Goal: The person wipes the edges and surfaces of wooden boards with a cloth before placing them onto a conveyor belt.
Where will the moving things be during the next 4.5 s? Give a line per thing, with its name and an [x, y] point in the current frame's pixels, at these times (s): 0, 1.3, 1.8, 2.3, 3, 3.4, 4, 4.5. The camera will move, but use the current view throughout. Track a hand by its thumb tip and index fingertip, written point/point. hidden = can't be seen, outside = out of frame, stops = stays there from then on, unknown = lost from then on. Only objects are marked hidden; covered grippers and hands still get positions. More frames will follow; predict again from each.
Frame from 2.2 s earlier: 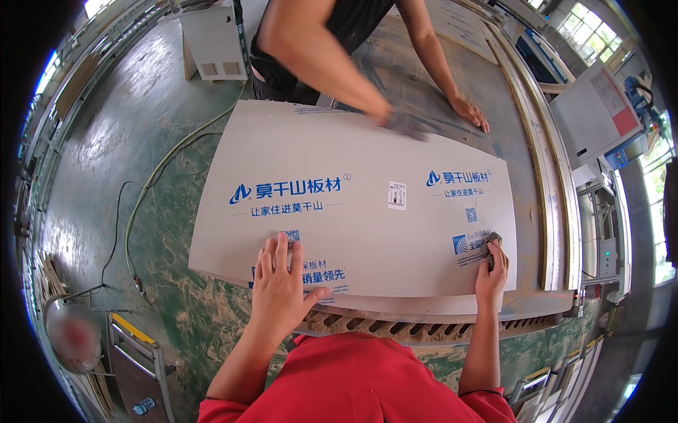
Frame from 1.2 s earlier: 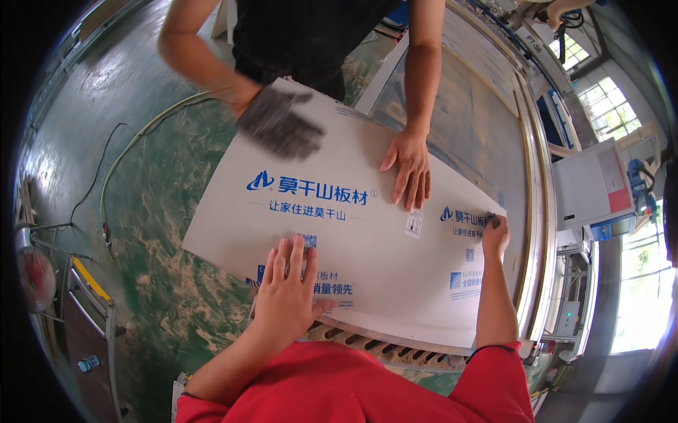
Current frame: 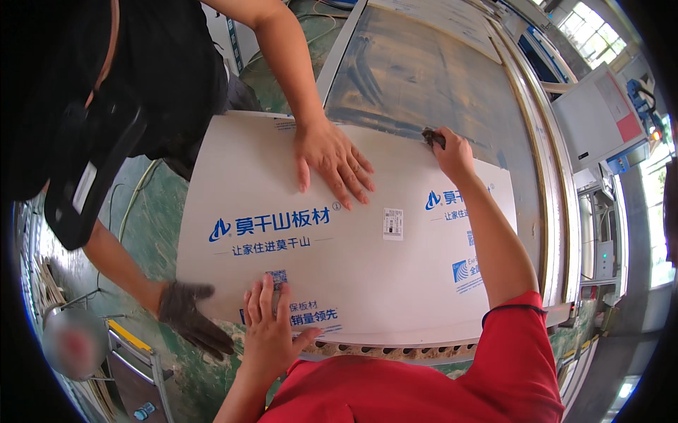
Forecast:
grey wiping cloth: [432, 137] [412, 140] [457, 149] [481, 161] [508, 176] [498, 176] [499, 172] [505, 172]
left hand: [316, 332]/[283, 288] [309, 332]/[276, 288] [309, 330]/[273, 287] [304, 330]/[272, 286] [293, 333]/[265, 287] [297, 329]/[262, 284] stops
right hand: [430, 141]/[426, 133] [426, 146]/[422, 146] [462, 153]/[459, 147] [527, 179]/[527, 180] [514, 172]/[511, 169] [495, 166]/[493, 164] [495, 165]/[494, 163] [504, 160]/[506, 163]

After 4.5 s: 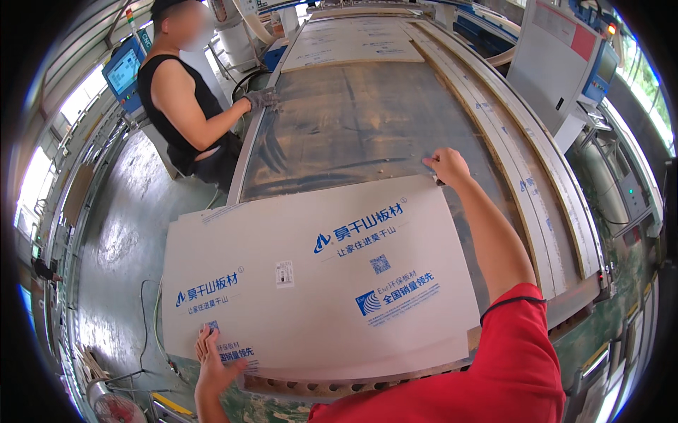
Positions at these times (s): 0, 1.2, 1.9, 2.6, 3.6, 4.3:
grey wiping cloth: [436, 174] [465, 248] [469, 251] [469, 253] [472, 279] [478, 335]
white board with blue print: [284, 278] [296, 275] [287, 277] [290, 281] [288, 292] [256, 373]
left hand: [247, 364]/[214, 332] [181, 280]/[180, 284] [182, 285]/[172, 287] [176, 276]/[181, 290] [174, 280]/[178, 291] [210, 370]/[206, 365]
right hand: [428, 164]/[435, 165] [460, 255]/[467, 251] [463, 261]/[466, 256] [465, 264]/[464, 262] [471, 288]/[470, 279] [472, 346]/[481, 332]

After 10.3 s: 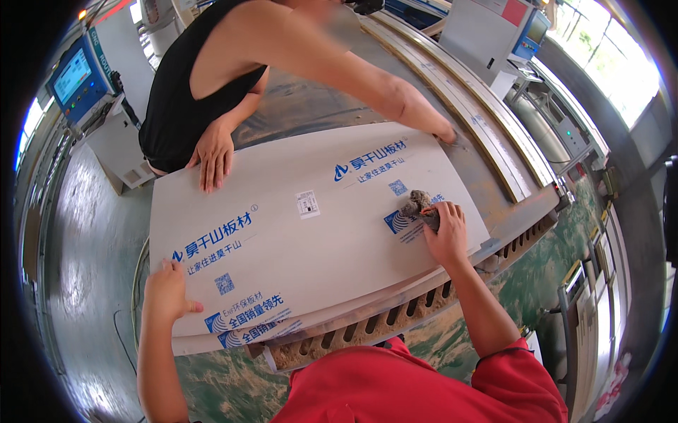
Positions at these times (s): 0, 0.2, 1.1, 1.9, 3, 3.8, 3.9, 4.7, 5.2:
grey wiping cloth: [421, 208] [421, 208] [421, 208] [422, 210] [424, 207] [429, 202] [431, 200] [470, 191] [466, 189]
left hand: [199, 312]/[173, 268] [199, 312]/[172, 266] [199, 313]/[171, 263] [199, 311]/[172, 263] [205, 308]/[179, 268] [323, 365]/[316, 347] [315, 366]/[310, 353] [182, 341]/[183, 335] [168, 276]/[159, 281]
right hand: [428, 225]/[435, 208] [428, 225]/[435, 208] [428, 225]/[435, 208] [428, 226]/[436, 209] [434, 221]/[438, 207] [438, 215]/[443, 200] [440, 213]/[443, 199] [470, 197]/[470, 186] [467, 197]/[464, 190]

